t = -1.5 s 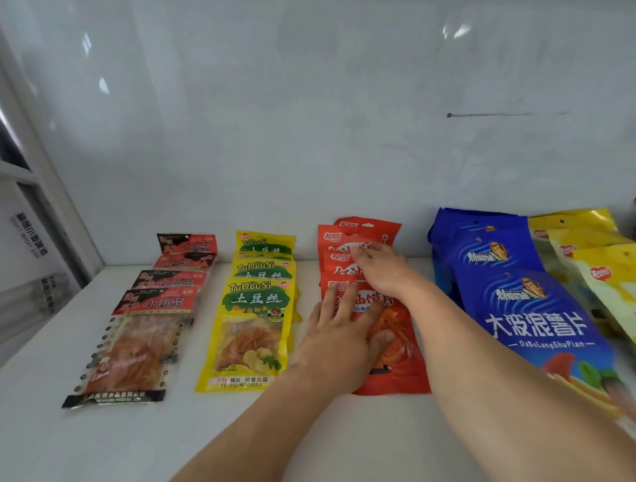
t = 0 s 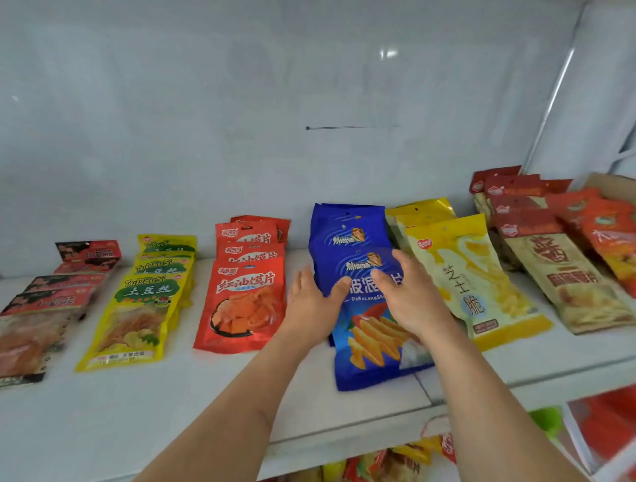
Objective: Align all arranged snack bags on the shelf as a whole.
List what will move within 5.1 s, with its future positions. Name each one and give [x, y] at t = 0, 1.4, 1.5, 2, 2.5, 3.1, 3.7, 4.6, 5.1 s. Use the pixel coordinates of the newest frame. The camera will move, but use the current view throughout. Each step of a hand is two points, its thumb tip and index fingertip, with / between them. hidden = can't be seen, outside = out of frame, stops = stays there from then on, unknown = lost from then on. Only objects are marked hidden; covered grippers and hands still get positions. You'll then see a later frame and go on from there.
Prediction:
stack of blue potato chip bags: [366, 303] [361, 296] [360, 295] [358, 293] [351, 290] [348, 288] [340, 289] stops
stack of yellow cheese crisp bags: [465, 276] [465, 276] [465, 276] [465, 276] [465, 276] [465, 276] [450, 283] [438, 287] [438, 286]
left hand: [346, 276]/[313, 265] [333, 237]/[321, 243] [331, 237]/[319, 242] [383, 300]/[346, 269] [367, 314]/[353, 279] [365, 312]/[350, 280] [460, 260]/[426, 253] [443, 239]/[410, 241] [440, 239]/[394, 231]
right hand: [374, 266]/[393, 246] [358, 211]/[353, 239] [356, 212]/[353, 239] [333, 223]/[351, 206] [323, 238]/[338, 223] [335, 230]/[344, 217] [487, 249]/[497, 232] [449, 228]/[446, 229] [447, 224]/[467, 214]

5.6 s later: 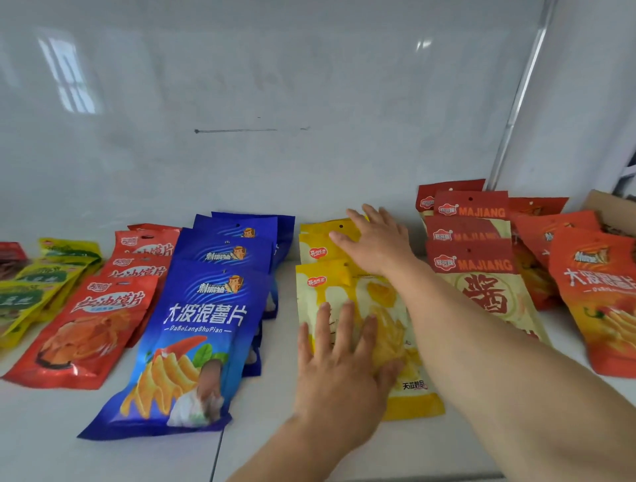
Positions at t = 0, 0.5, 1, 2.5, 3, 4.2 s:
stack of beige and red Majiang chip bags: [479, 288] [479, 288] [479, 288] [484, 316] [480, 318] [489, 331]
left hand: [400, 360]/[377, 311] [387, 357]/[367, 308] [384, 357]/[363, 307] [481, 293]/[436, 284] [486, 265]/[422, 262] [470, 251]/[417, 241]
right hand: [332, 230]/[350, 209] [325, 251]/[343, 240] [347, 229]/[360, 225] [514, 274]/[527, 269] [502, 246]/[498, 253] [484, 239]/[482, 252]

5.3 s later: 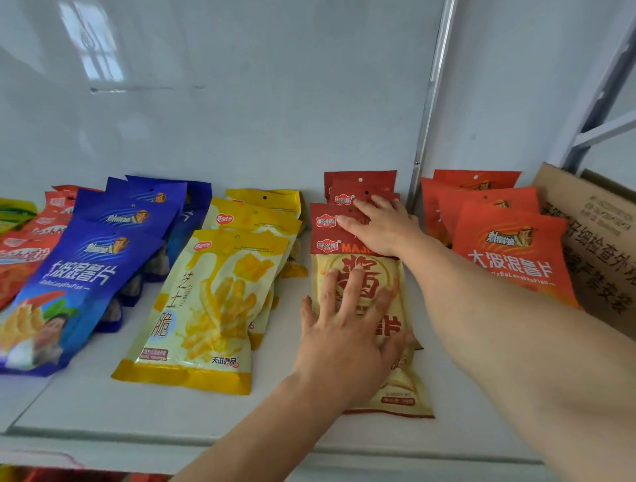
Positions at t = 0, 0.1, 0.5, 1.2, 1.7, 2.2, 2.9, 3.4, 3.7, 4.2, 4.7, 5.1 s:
stack of orange potato chip bags: [502, 248] [502, 248] [502, 248] [502, 248] [578, 299] [562, 289] [541, 289] [528, 288] [531, 282] [527, 281] [539, 280] [532, 278]
left hand: [408, 327]/[388, 282] [403, 322]/[387, 279] [401, 324]/[385, 278] [399, 320]/[381, 275] [514, 276]/[445, 245] [497, 266]/[447, 261] [481, 229]/[419, 232] [475, 228]/[455, 239] [481, 219]/[454, 219] [481, 227]/[426, 206] [529, 293]/[496, 264] [521, 292]/[491, 263]
right hand: [338, 216]/[355, 198] [335, 217]/[353, 201] [330, 222]/[351, 215] [382, 235]/[393, 221] [553, 254]/[556, 247] [533, 264]/[542, 264] [527, 224]/[547, 233] [504, 232]/[513, 236] [499, 225]/[512, 220] [497, 225]/[517, 223] [473, 199]/[484, 183] [462, 210]/[461, 212]

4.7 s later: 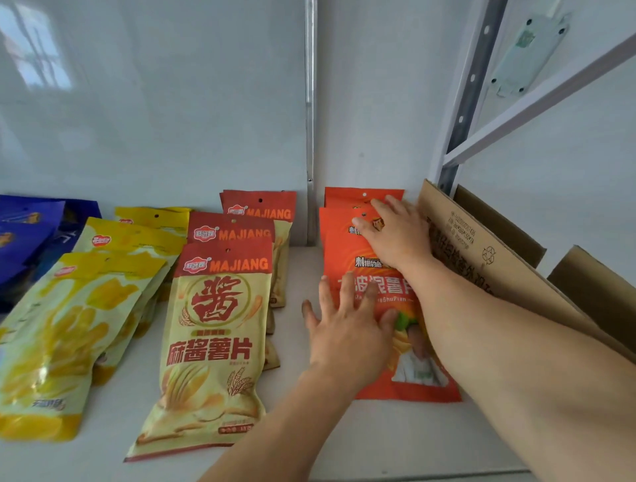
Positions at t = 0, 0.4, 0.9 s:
right hand: [356, 215]/[374, 199] [350, 225]/[360, 226] [352, 227]/[357, 239]

